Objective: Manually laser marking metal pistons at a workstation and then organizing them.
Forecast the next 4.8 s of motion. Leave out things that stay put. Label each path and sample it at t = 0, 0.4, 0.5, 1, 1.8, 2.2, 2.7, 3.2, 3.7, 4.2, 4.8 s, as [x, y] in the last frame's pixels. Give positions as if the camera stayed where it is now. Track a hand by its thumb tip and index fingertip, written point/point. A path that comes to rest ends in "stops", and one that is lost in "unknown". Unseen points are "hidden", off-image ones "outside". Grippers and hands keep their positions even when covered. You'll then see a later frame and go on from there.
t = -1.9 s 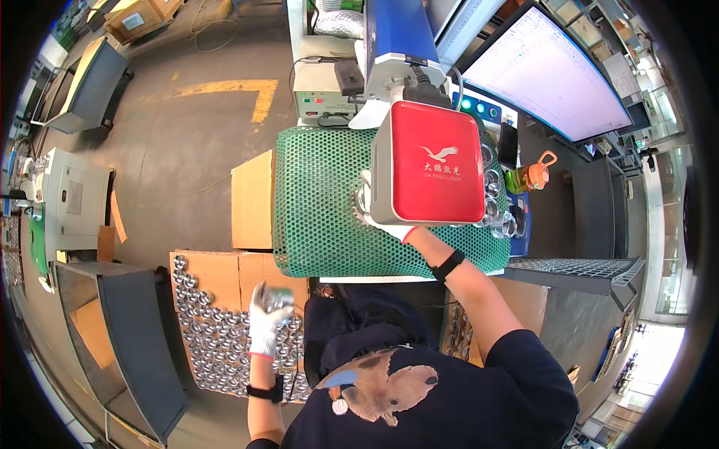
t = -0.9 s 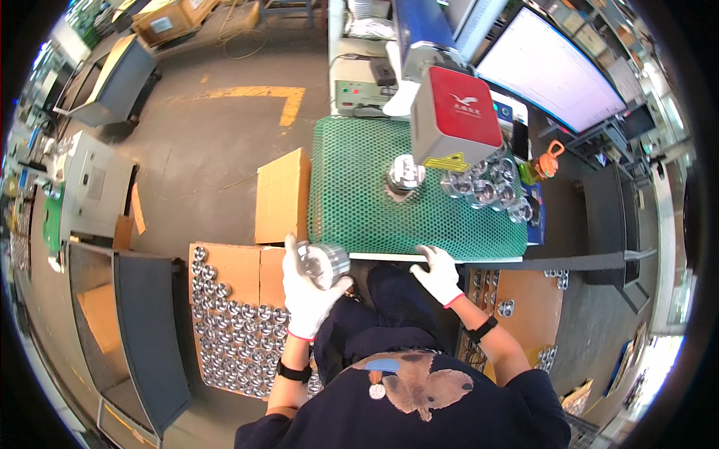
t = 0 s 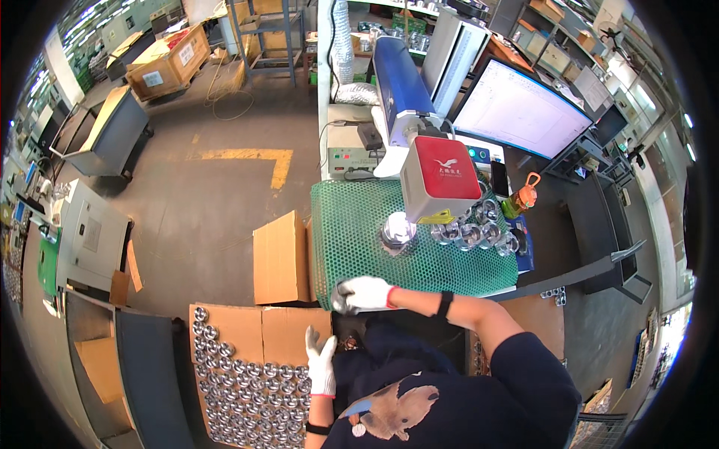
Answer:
silver metal piston: [344, 297] [342, 203] stops
silver metal piston: [398, 229] [398, 229] [398, 229] [398, 229] [398, 229] [398, 229] [351, 288] [306, 339] [321, 346] [358, 325] [356, 283]
silver metal piston: [469, 236] [469, 236] [469, 236] [478, 227] [354, 304] [410, 281] [437, 263] [388, 225] [387, 228] [404, 233] [404, 233]
left hand: [331, 340]/[310, 328] [312, 360]/[299, 351] [317, 352]/[303, 341] [372, 308]/[360, 293] [374, 324]/[321, 299] [402, 320]/[419, 306] [387, 231]/[377, 222] [315, 347]/[292, 332] [330, 352]/[307, 337] [364, 329]/[353, 315] [310, 314]/[332, 312]
right hand: [347, 301]/[341, 297] [336, 211]/[338, 207] [343, 253]/[339, 243] [460, 253]/[461, 242] [362, 279]/[337, 289] [408, 278]/[386, 288] [429, 266]/[427, 256] [387, 240]/[384, 216] [379, 245]/[380, 221] [411, 303]/[417, 288] [364, 281]/[361, 275]

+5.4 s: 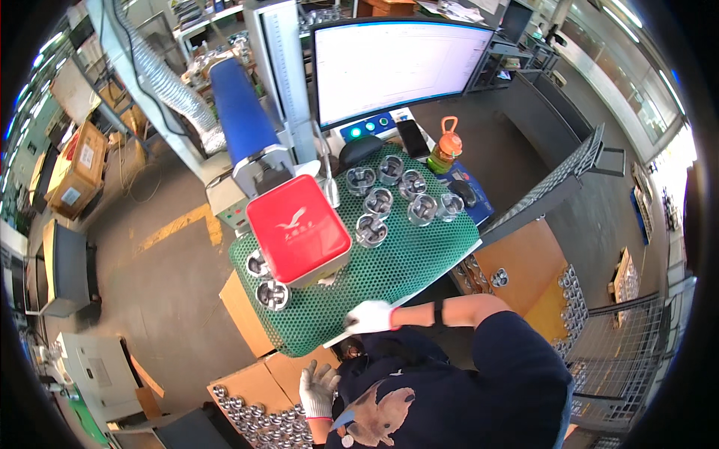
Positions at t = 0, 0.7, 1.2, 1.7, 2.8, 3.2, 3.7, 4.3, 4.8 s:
silver metal piston: [328, 277] [328, 277] [328, 277] hidden [315, 413] [318, 386] [337, 373] [290, 322] [288, 324]
silver metal piston: [371, 230] [382, 289] [293, 376] [399, 315] [318, 260] [315, 264] [327, 266] stops
left hand: [299, 370]/[314, 362] [304, 389]/[308, 378] [330, 367]/[280, 362] [392, 306]/[366, 290] [325, 407]/[314, 402] [336, 375]/[317, 366] [344, 364]/[344, 356] [288, 362]/[305, 354] [309, 353]/[321, 350]
right hand: [347, 331]/[352, 324] [377, 293]/[381, 290] [303, 336]/[289, 351] [401, 297]/[383, 301] [321, 266]/[304, 249] [330, 279]/[318, 252] [364, 354]/[351, 335] [298, 315]/[298, 309] [378, 223]/[377, 212]

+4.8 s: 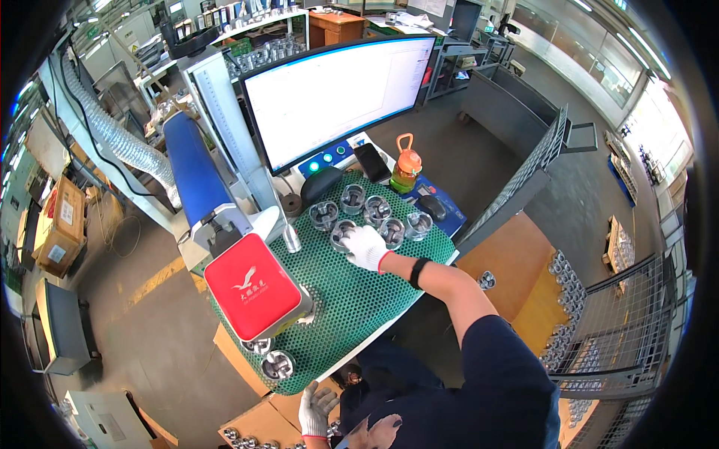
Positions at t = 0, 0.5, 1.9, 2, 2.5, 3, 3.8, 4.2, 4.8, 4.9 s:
silver metal piston: [307, 303] [307, 303] [277, 321] [274, 349] outside [302, 406] [347, 400] [309, 345] [304, 350] [304, 350]
silver metal piston: [344, 235] [373, 306] [305, 304] [301, 304] [300, 296] [299, 287] [300, 301] stops
left hand: [303, 389]/[315, 384] [311, 405]/[315, 398] [296, 322]/[270, 308] [293, 354]/[262, 339] [309, 434]/[301, 431] [316, 392]/[299, 382] [336, 381]/[350, 377] [305, 392]/[316, 384] [313, 384]/[320, 380] [314, 382]/[321, 377]
right hand: [347, 255]/[344, 244] [364, 317]/[372, 310] [324, 284]/[310, 284] [313, 279]/[297, 285] [299, 299]/[286, 277] [319, 313]/[299, 292] [353, 379]/[335, 372] [316, 339]/[317, 334] [384, 249]/[386, 242] [383, 252]/[387, 245]

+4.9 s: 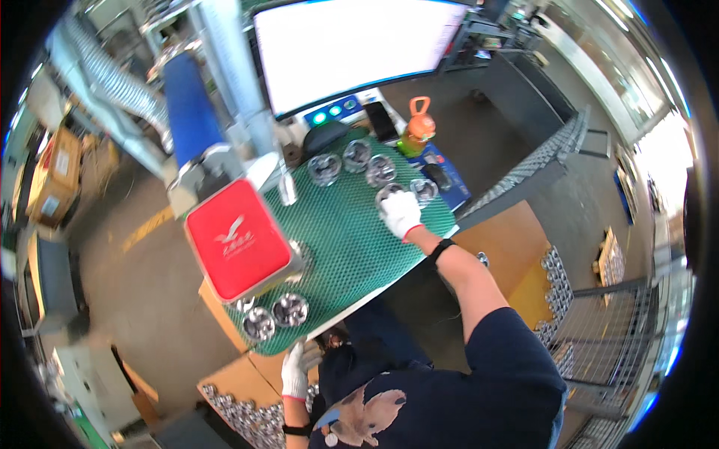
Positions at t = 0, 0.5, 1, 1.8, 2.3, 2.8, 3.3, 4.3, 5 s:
silver metal piston: [258, 324] [258, 324] [258, 324] [258, 324] [258, 324] [258, 324] [258, 324] [258, 324] [339, 287]
silver metal piston: [290, 310] [290, 310] [290, 310] [290, 310] [290, 310] [290, 310] [290, 310] [290, 310] [376, 270]
silver metal piston: [297, 258] [297, 258] [285, 293] [267, 349] [285, 396] [311, 357] [336, 340] [287, 345] [385, 303]
silver metal piston: [390, 199] [298, 337] [320, 313] [280, 259] [285, 251] [280, 264] stops
left hand: [296, 344]/[303, 339] [335, 355]/[285, 327] [330, 330]/[332, 311] [277, 354]/[248, 342] [301, 393]/[254, 400] [316, 363]/[297, 350] [311, 344]/[335, 334] [263, 342]/[281, 328] [252, 273]/[249, 265]
right hand: [383, 215]/[387, 208] [315, 306]/[301, 308] [339, 280]/[321, 300] [292, 264]/[278, 241] [278, 258]/[270, 237] [324, 310]/[305, 297] [335, 332]/[329, 325] [277, 334]/[268, 326] [382, 293]/[363, 283]

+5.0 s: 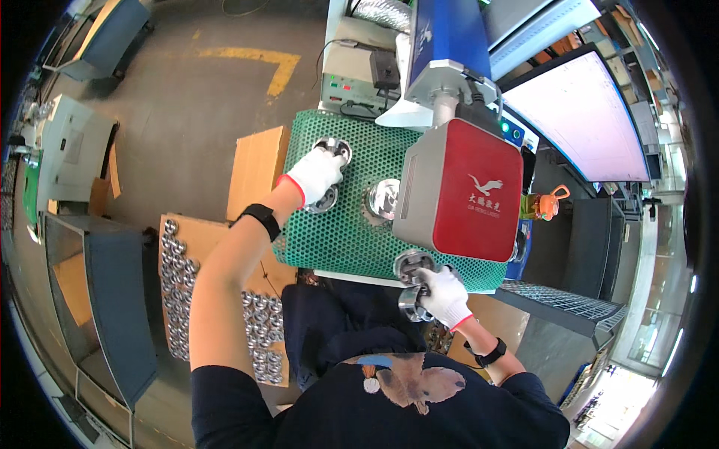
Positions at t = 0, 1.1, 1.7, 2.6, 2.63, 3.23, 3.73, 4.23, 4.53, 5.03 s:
silver metal piston: [333, 152] [278, 371] [278, 290] [254, 279] [252, 278] [267, 284] hidden hidden hidden hidden
silver metal piston: [321, 198] [300, 371] [290, 295] [284, 300] [284, 301] [280, 304] hidden hidden hidden hidden
silver metal piston: [413, 267] [238, 309] [204, 272] [201, 283] [201, 283] [201, 283] hidden hidden hidden hidden
silver metal piston: [446, 278] [255, 281] [212, 256] [217, 277] [217, 277] [217, 277] hidden hidden hidden hidden
silver metal piston: [416, 303] [277, 297] [224, 265] [239, 278] [239, 278] [239, 278] hidden hidden hidden hidden
left hand: [335, 181]/[339, 171] [295, 370]/[292, 370] [283, 296]/[283, 294] [258, 277]/[253, 274] [257, 278]/[250, 275] [328, 382]/[318, 384] [268, 353]/[267, 351] [398, 336]/[397, 317] [537, 345]/[553, 321] [600, 322]/[607, 304]
right hand: [424, 295]/[417, 274] [268, 290]/[263, 289] [219, 262]/[213, 260] [253, 281]/[242, 277] [258, 281]/[249, 275] [384, 309]/[386, 302] [397, 347]/[399, 339] [382, 393]/[381, 390] [435, 374]/[436, 368] [519, 309]/[527, 308]

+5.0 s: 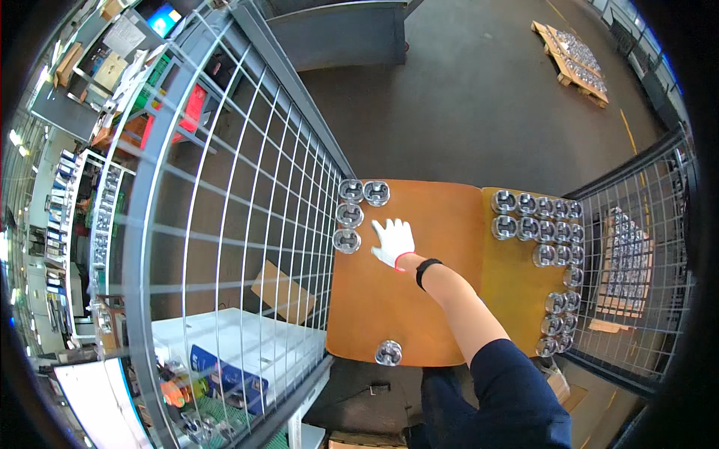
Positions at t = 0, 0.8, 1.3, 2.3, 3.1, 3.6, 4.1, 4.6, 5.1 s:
bunch of three metal pistons: [358, 199] [367, 207] [455, 332] outside outside outside hidden hidden hidden
silver metal piston: [389, 354] [389, 354] [389, 354] [389, 354] [389, 354] [389, 354] [392, 351] [355, 283] [346, 268]
left hand: outside [246, 360]/[219, 344] [222, 434]/[190, 421] outside outside outside outside [151, 415]/[114, 394] [135, 377]/[105, 354]
right hand: [375, 250]/[376, 223] [363, 206]/[364, 203] [442, 315]/[440, 324] outside outside [402, 407]/[400, 397] [387, 355]/[387, 353] [357, 292]/[356, 290] [349, 264]/[348, 259]

